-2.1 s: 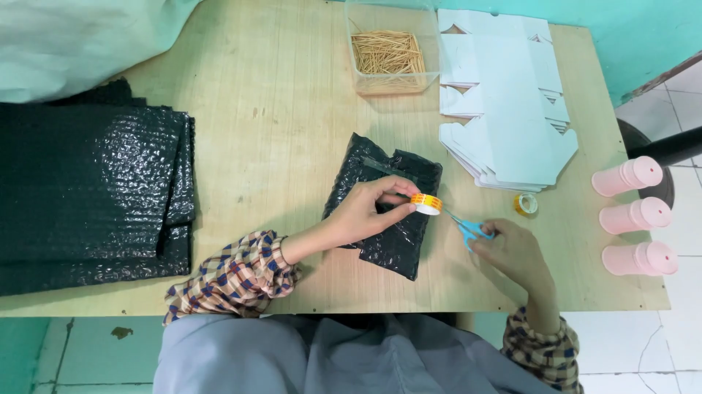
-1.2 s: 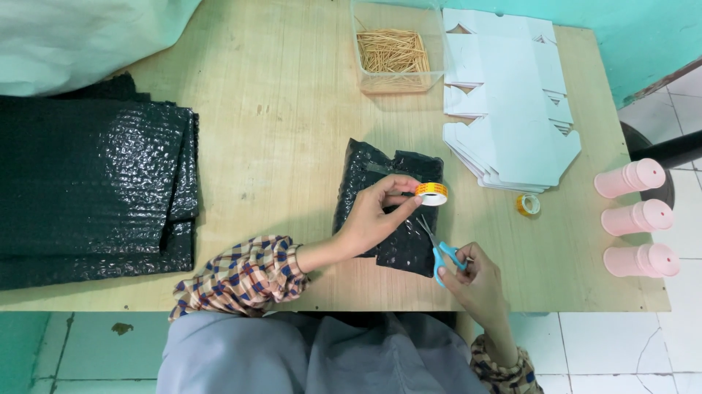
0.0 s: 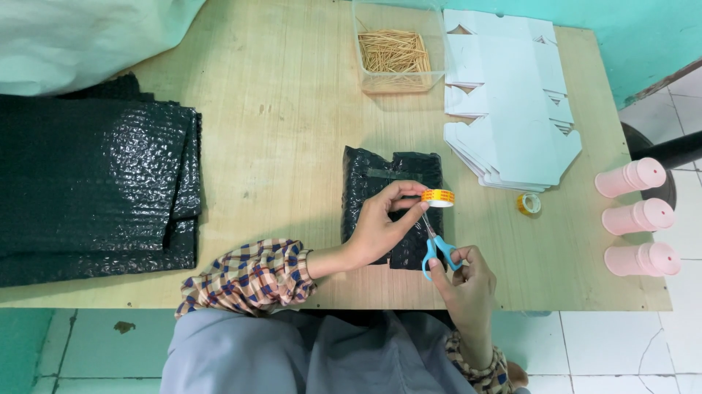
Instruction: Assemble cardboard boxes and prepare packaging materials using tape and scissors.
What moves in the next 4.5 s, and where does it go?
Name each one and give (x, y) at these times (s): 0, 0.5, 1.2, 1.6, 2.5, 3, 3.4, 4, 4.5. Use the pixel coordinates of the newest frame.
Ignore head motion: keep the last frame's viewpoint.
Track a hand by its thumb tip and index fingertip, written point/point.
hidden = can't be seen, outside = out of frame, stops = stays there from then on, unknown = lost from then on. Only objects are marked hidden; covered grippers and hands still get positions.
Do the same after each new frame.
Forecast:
yellow tape roll with white core: (438, 198) (438, 198) (428, 185) (382, 155) (412, 187) (425, 200) (426, 200) (431, 219) (444, 207)
blue-handled scissors: (434, 243) (429, 236) (470, 216) (465, 214) (457, 222) stops
left hand: (426, 206)/(426, 191) (425, 206)/(425, 191) (413, 195)/(413, 175) (365, 167)/(364, 145) (397, 197)/(399, 174) (402, 205)/(401, 173) (398, 207)/(406, 207) (378, 211)/(375, 216) (381, 226)/(384, 215)
right hand: (434, 260)/(452, 268) (427, 251)/(443, 261) (472, 226)/(486, 234) (464, 217)/(471, 199) (441, 230)/(444, 202) (427, 206)/(429, 188) (425, 210)/(429, 191) (438, 213)/(416, 212) (421, 208)/(421, 212)

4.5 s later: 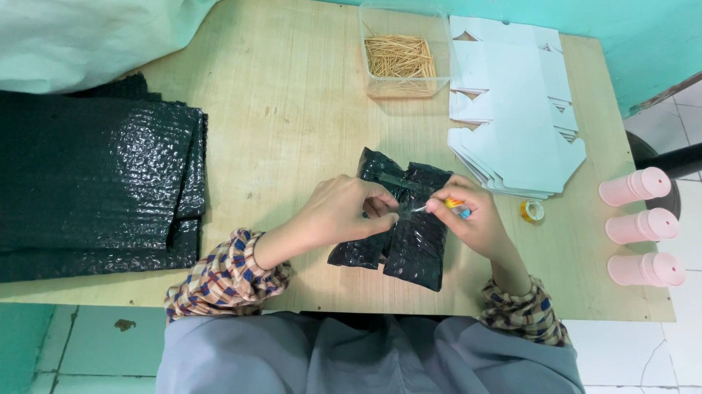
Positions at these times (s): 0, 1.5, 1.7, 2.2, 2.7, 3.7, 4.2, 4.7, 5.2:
yellow tape roll with white core: (451, 204) (398, 206) (399, 206) (400, 209) (387, 244) (449, 245) (466, 241) (485, 232) (471, 231)
left hand: (389, 219)/(392, 210) (398, 227)/(403, 226) (398, 226)/(400, 226) (400, 230)/(406, 226) (405, 242)/(415, 239) (412, 264)/(418, 261) (404, 244)/(401, 245) (384, 239)/(378, 193) (395, 262)/(413, 240)
right hand: (428, 204)/(427, 208) (418, 211)/(416, 215) (416, 208)/(413, 212) (422, 210)/(421, 211) (436, 227)/(435, 227) (425, 258)/(420, 251) (425, 242)/(425, 239) (451, 231)/(450, 230) (442, 221)/(445, 229)

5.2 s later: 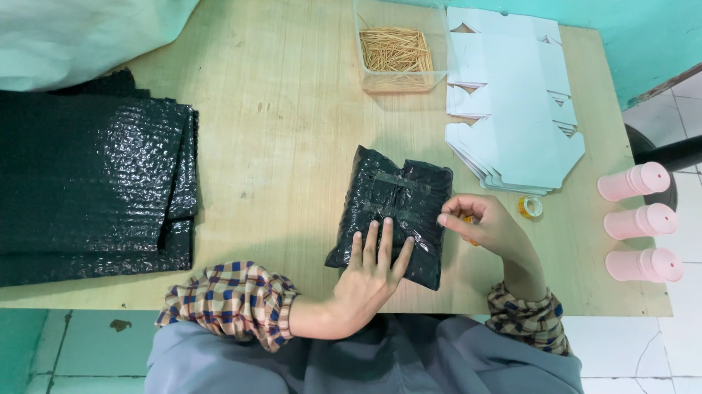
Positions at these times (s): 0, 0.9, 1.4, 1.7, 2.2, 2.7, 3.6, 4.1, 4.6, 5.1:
yellow tape roll with white core: (469, 227) (450, 214) (444, 209) (435, 203) (427, 199) (420, 195) (419, 211) (418, 219) (443, 203) (444, 203)
black bubble-wrap package: (394, 216) (404, 177) stops
left hand: (393, 258)/(411, 236) (396, 229)/(410, 214) (401, 232)/(404, 216) (404, 234)/(413, 218) (395, 232)/(407, 212) (392, 232)/(407, 212) (395, 221)/(388, 209) (394, 229)/(382, 206) (377, 215)/(380, 199) (376, 214)/(381, 201)
right hand: (440, 217)/(444, 225) (421, 196)/(424, 205) (413, 198)/(418, 204) (403, 199)/(410, 204) (395, 198)/(402, 203) (392, 197)/(398, 203) (380, 193)/(409, 176) (392, 198)/(415, 176) (431, 212)/(434, 187) (439, 191)/(430, 184)

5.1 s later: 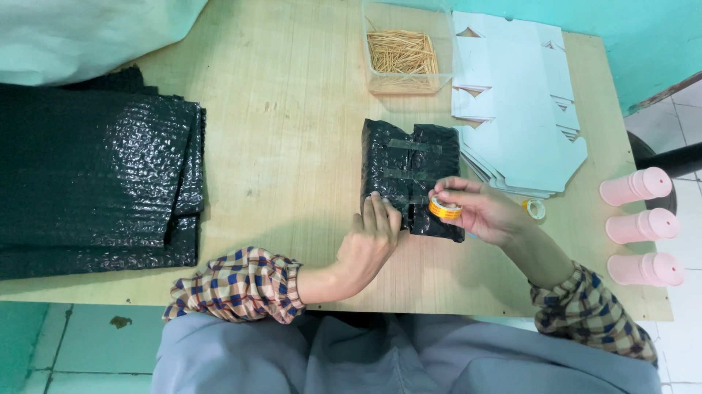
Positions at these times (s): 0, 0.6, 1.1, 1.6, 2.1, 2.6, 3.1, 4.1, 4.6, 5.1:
yellow tape roll with white core: (445, 207) (446, 201) (449, 195) (447, 200) (445, 206) (454, 209) (440, 213) (450, 208) (440, 202) (431, 197)
left hand: (377, 217)/(382, 204) (432, 251)/(394, 193) (422, 224)/(407, 165) (421, 217)/(411, 166) (419, 221)/(421, 176) (418, 220)/(419, 177) (420, 220)/(423, 178) (429, 241)/(431, 212) (436, 238)/(426, 209) (423, 201)/(424, 189)
right hand: (440, 195)/(432, 188) (451, 209)/(448, 194) (440, 210)/(446, 196) (445, 213)/(446, 201) (442, 210)/(444, 212) (443, 210)/(465, 220) (442, 217)/(426, 203) (452, 215)/(452, 203) (438, 209)/(444, 189) (465, 198)/(463, 181)

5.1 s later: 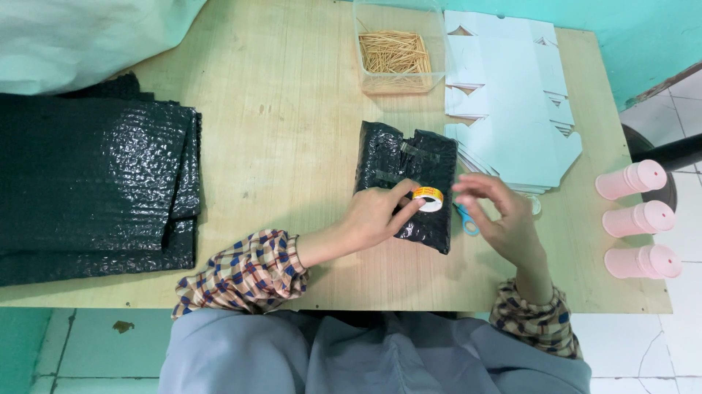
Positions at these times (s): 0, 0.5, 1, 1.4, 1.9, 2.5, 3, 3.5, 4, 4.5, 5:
yellow tape roll with white core: (428, 198) (428, 196) (431, 194) (430, 194) (432, 193) (432, 194) (425, 193) (435, 249) (418, 199) (405, 174) (430, 177)
blue-handled scissors: (466, 218) (468, 223) (453, 246) (453, 241) (444, 240) (433, 235) (464, 237) (473, 198) (475, 200) (464, 211) (464, 211)
left hand: (420, 202)/(420, 191) (420, 197)/(420, 186) (420, 196)/(422, 182) (420, 196)/(422, 180) (421, 196)/(422, 181) (423, 197)/(422, 182) (419, 191)/(423, 183) (435, 244)/(430, 232) (412, 195)/(412, 191) (402, 170)/(403, 173) (410, 200)/(417, 195)
right hand: (461, 199)/(459, 181) (470, 239)/(482, 236) (448, 265)/(470, 264) (448, 256)/(459, 251) (441, 261)/(468, 267) (428, 255)/(454, 265) (448, 254)/(476, 252) (465, 218)/(487, 203) (482, 214)/(485, 195) (442, 180)/(437, 163) (432, 182)/(437, 161)

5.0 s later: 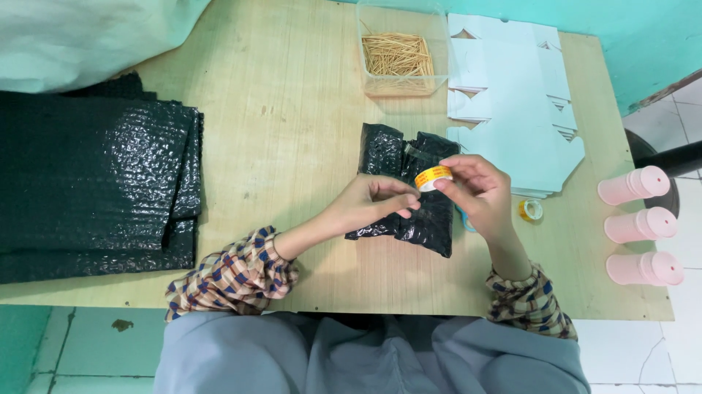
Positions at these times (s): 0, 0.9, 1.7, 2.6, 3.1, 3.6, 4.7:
yellow tape roll with white core: (433, 178) (471, 186) (421, 249) (399, 243) stops
black bubble-wrap package: (406, 189) (408, 189) (389, 230) stops
left hand: (413, 201)/(420, 196) (407, 211)/(390, 163) (360, 244)/(401, 183) (404, 210)/(409, 195) (407, 218)/(407, 203) (406, 218)/(407, 198) (407, 197)/(405, 186)
right hand: (435, 184)/(441, 163) (470, 184)/(467, 171) (417, 244)/(420, 230) (425, 198)/(419, 194) (412, 182)/(414, 182) (412, 182)/(414, 183) (414, 227)/(411, 217)

